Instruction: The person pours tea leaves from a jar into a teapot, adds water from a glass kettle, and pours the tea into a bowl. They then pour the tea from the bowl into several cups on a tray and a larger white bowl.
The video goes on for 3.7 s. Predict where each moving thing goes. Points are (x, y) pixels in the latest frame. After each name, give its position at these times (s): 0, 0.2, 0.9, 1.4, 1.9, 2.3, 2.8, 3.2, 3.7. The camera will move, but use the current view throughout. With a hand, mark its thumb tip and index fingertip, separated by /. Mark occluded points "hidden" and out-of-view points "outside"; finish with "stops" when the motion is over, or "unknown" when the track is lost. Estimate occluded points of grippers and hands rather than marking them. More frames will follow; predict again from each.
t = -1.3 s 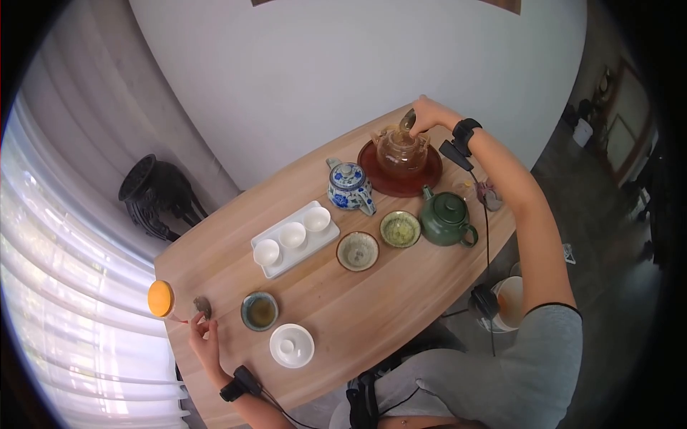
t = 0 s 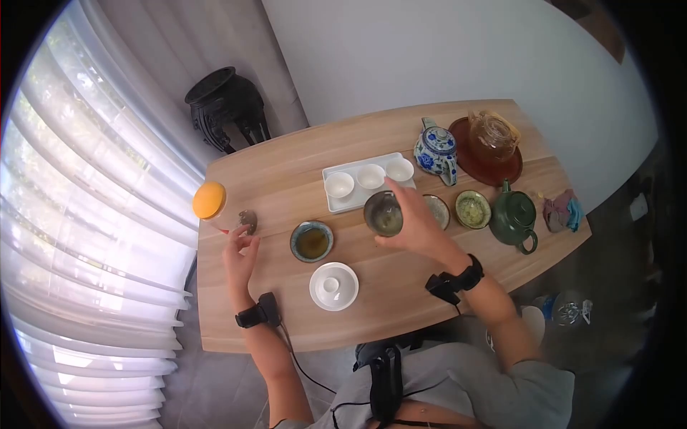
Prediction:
dark gray ceramic tea bowl: (384, 213) (373, 226) stops
blue-green ceramic tea bowl: (311, 241) (311, 241) (311, 241) (308, 227) (465, 114) (514, 123) (511, 117) (514, 100) (509, 102)
right hand: (382, 235)/(391, 178) (367, 247)/(378, 196) (331, 251)/(294, 223) (326, 247)/(294, 210) (471, 143)/(454, 98) (516, 142)/(512, 117) (517, 135)/(521, 122) (526, 117)/(521, 95) (500, 108)/(498, 96)

